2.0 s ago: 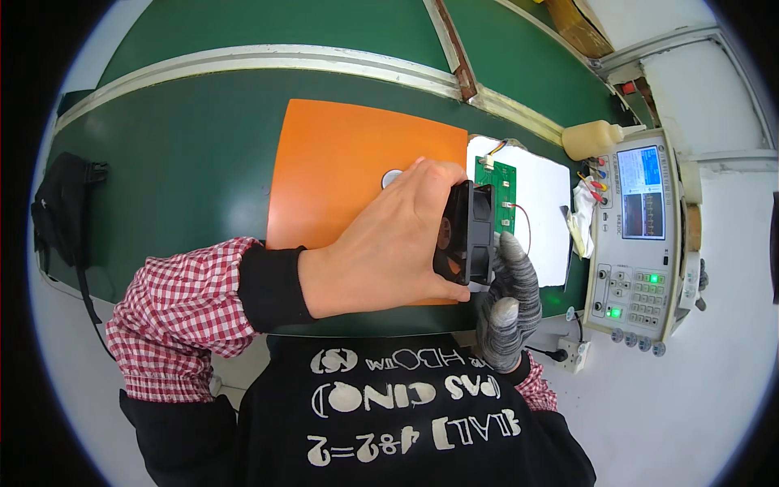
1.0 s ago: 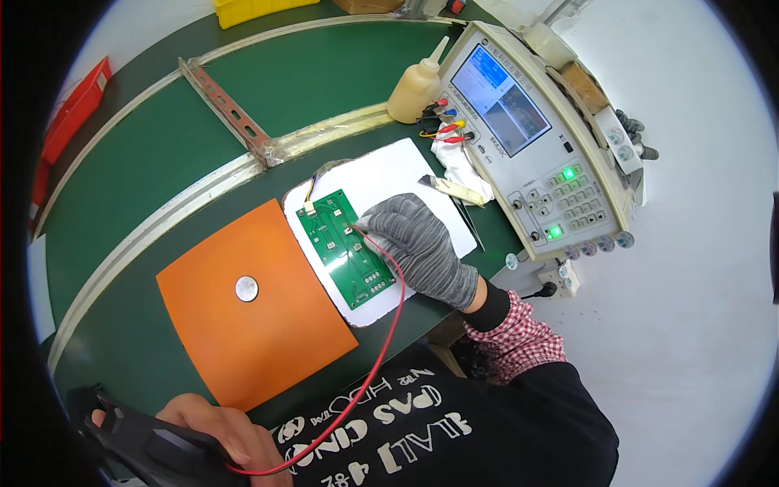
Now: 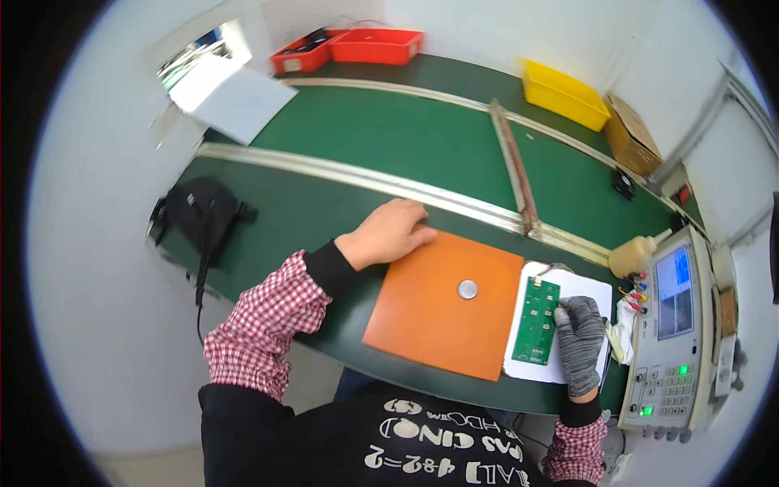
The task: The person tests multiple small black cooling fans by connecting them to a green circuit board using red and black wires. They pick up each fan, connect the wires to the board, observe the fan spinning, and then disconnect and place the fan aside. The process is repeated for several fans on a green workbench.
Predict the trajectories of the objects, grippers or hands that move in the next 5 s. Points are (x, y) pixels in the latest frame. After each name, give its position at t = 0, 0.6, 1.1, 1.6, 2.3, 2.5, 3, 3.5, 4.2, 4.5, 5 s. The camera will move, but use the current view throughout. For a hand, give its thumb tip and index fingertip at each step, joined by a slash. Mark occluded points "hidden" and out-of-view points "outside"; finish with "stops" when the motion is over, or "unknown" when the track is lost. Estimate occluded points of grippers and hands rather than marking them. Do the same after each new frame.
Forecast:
black fan frame with red wire: hidden hidden hidden hidden (274, 178) (323, 233) (325, 241) (335, 261) (342, 271) (326, 254) (337, 242)
black fan frame with red wire: hidden hidden hidden hidden hidden hidden hidden (317, 42) (302, 31) (335, 76) (486, 282)
black fan impeller: hidden hidden hidden hidden hidden hidden hidden hidden hidden (345, 88) (481, 290)
round white label sticker: hidden hidden hidden hidden hidden hidden hidden hidden hidden (346, 87) (481, 290)
left hand: (435, 237)/(431, 218) (158, 192)/(156, 187) (156, 222)/(156, 213) (162, 220)/(159, 224) (269, 207)/(253, 159) (320, 265)/(311, 208) (326, 272)/(304, 226) (329, 277)/(310, 257) (332, 283)/(318, 265) (327, 285)/(306, 238) (325, 273)/(316, 218)
right hand: (560, 314)/(564, 306) (600, 354)/(601, 346) (576, 357)/(581, 349) (621, 341)/(626, 333) (599, 217)/(597, 200) (507, 105)/(503, 97) (376, 66)/(377, 65) (323, 50)/(324, 48) (313, 40)/(312, 33) (361, 93)/(353, 85) (473, 339)/(475, 309)

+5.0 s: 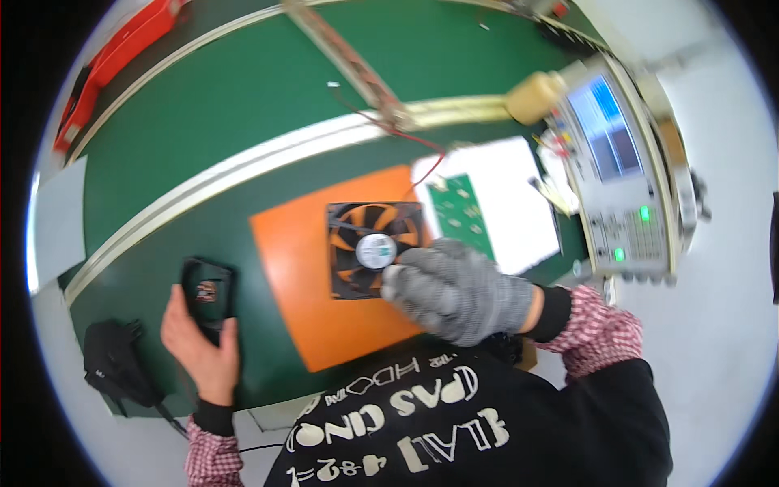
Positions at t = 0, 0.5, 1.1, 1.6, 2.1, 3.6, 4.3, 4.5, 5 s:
black fan frame with red wire: (376, 251) (424, 280) (391, 288) (398, 305) (395, 305) (398, 292) (349, 259) (364, 262) (383, 259)
black fan impeller: (376, 251) (404, 273) (385, 278) (394, 295) (388, 297) (380, 284) (336, 250) (351, 254) (373, 247)
cream utility knife: (554, 195) (553, 194) (481, 252) (423, 270) (413, 278) (609, 288) (542, 184) stops
metal tweezers: hidden hidden hidden (553, 217) (553, 217) (553, 217) (553, 217) (542, 228) (483, 284)
round white label sticker: (376, 251) (405, 274) (391, 279) (394, 295) (390, 299) (601, 277) hidden hidden hidden
left hand: (226, 324)/(174, 292) (425, 298)/(408, 227) (392, 284)/(361, 247) (378, 259)/(382, 271) (378, 258)/(371, 267) (384, 283)/(362, 259) (303, 237)/(328, 220) (319, 238)/(340, 221) (347, 235)/(353, 212)
right hand: (405, 308)/(385, 281) (560, 214)/(562, 199) (488, 270)/(481, 254) (428, 290)/(423, 266) (404, 298)/(417, 273) (608, 295)/(606, 313) (556, 208)/(557, 202) (556, 212)/(558, 213) (508, 281)/(510, 265)

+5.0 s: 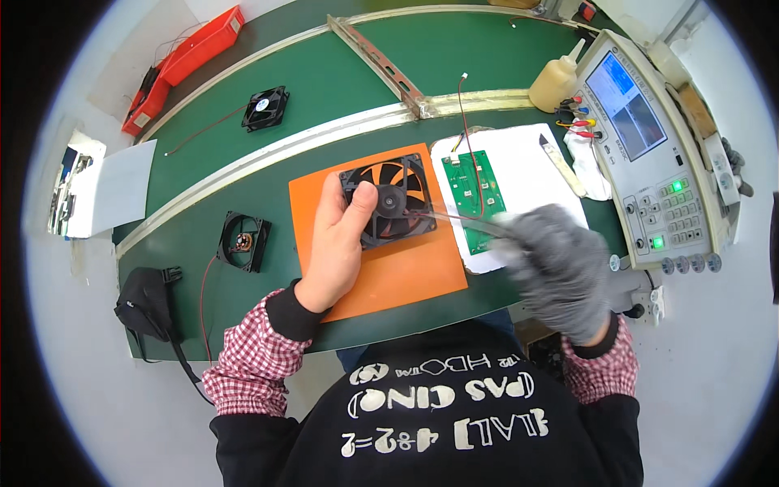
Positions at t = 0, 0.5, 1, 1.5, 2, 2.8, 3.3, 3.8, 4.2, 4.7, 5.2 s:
black fan frame with red wire: (388, 201) (385, 202) (392, 215) (402, 219) (381, 213) (389, 227) (380, 234) (377, 237) (382, 236) (358, 230) (108, 65)
black fan impeller: (388, 201) (385, 202) (392, 214) (401, 219) (381, 212) (387, 226) (380, 233) (378, 236) (408, 205) (406, 208) (404, 211)
metal tweezers: (475, 223) (424, 220) (491, 250) (594, 322) (420, 234) (620, 325) (611, 267) (592, 202) stops
left hand: (362, 182)/(375, 171) (368, 191)/(361, 186) (371, 193)/(378, 184) (380, 201)/(381, 178) (361, 210)/(342, 173) (386, 226)/(369, 186) (392, 263)/(352, 188) (399, 269)/(365, 195) (390, 266)/(362, 192) (304, 185)/(375, 192) (126, 75)/(152, 75)
right hand: (514, 238)/(514, 219) (450, 252)/(445, 216) (507, 254)/(509, 249) (588, 334)/(603, 319) (451, 267)/(445, 235) (616, 338)/(625, 329) (554, 218)/(554, 199) (471, 213)/(454, 188) (453, 238)/(442, 201) (413, 223)/(398, 183) (418, 242)/(405, 198)

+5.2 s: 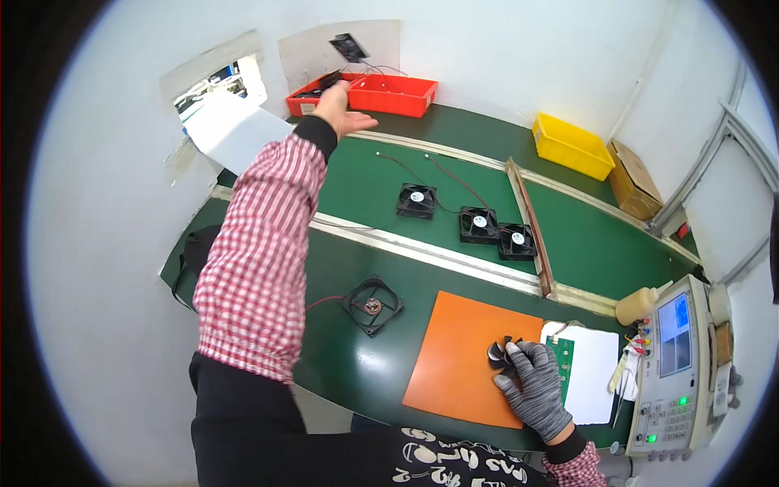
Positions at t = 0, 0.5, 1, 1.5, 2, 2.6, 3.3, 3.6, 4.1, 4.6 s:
black fan frame with red wire: (372, 306) (379, 301) (460, 321) (523, 366) (514, 360) (506, 359) (531, 384) (529, 381) (543, 405) (538, 404)
black fan impeller: (506, 356) (511, 363) (525, 367) (523, 366) (514, 359) (500, 356) (512, 370) (518, 376) (543, 405) (540, 404)
left hand: (359, 77)/(372, 96) (373, 331)/(365, 253) (443, 331)/(452, 314) (469, 380)/(459, 379) (482, 384)/(506, 337) (479, 391)/(531, 334) (543, 357)/(538, 360) (530, 356)/(534, 360) (538, 412)/(548, 387) (534, 407)/(550, 386)
right hand: (502, 380)/(514, 348) (506, 389)/(519, 355) (520, 405)/(570, 358) (510, 399)/(550, 344) (507, 389)/(533, 335) (666, 482)/(675, 473) (695, 447)/(698, 432) (687, 452)/(696, 445) (638, 458)/(635, 461) (551, 410)/(557, 401)

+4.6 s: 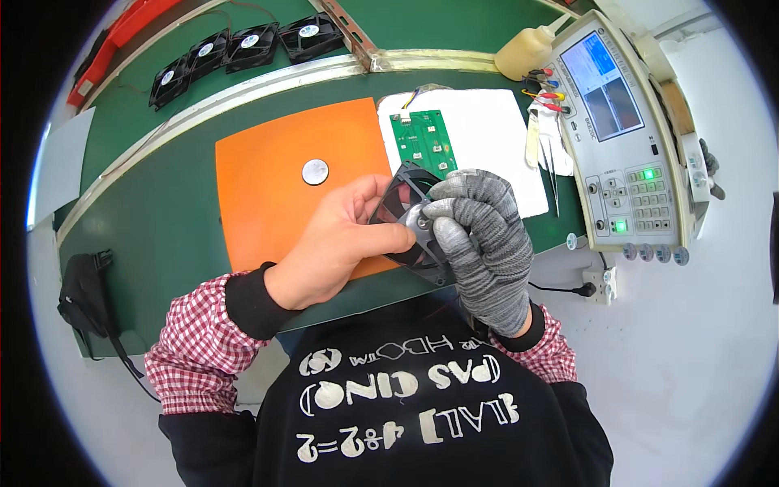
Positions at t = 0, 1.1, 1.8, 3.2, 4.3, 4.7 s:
metal tweezers: (550, 174) (547, 172) (565, 143) (453, 271) (492, 269) (514, 267)
left hand: (407, 235)/(423, 190) (412, 220)/(408, 201) (394, 184)/(405, 189) (397, 206)/(400, 200) (402, 207)/(406, 196) (401, 207)/(406, 197)
right hand: (440, 227)/(439, 211) (558, 203)/(566, 197) (559, 140)/(559, 145) (430, 273)/(430, 248) (467, 271)/(473, 249) (497, 242)/(513, 219)

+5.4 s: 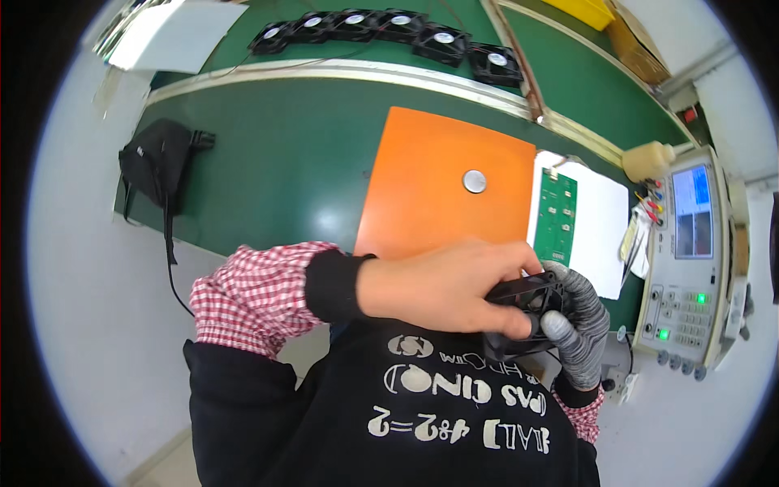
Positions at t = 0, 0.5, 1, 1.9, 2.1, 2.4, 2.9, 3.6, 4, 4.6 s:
black fan frame with red wire: (523, 314) (514, 246) (492, 240) (485, 241) (461, 228) (465, 226) (478, 238) (480, 246) stops
black fan impeller: (523, 314) (514, 246) (492, 240) (485, 241) (461, 228) (465, 226) (478, 238) (480, 246) stops
round white label sticker: (622, 332) (622, 332) (622, 332) (622, 332) (622, 332) (622, 332) (626, 317) (478, 250) stops
left hand: (507, 300)/(531, 259) (356, 204)/(373, 179) (334, 281)/(328, 275) (484, 235)/(489, 204) (467, 220)/(472, 193) (468, 219)/(473, 184) (453, 286)/(483, 198) (456, 283)/(487, 202) (456, 284)/(486, 203) (445, 294)/(454, 257)
right hand: (552, 320)/(559, 266) (552, 249)/(542, 219) (522, 249)/(536, 212) (511, 284)/(514, 252) (545, 331)/(542, 324) (614, 342)/(606, 342) (621, 325)/(624, 317) (487, 256)/(496, 255) stops

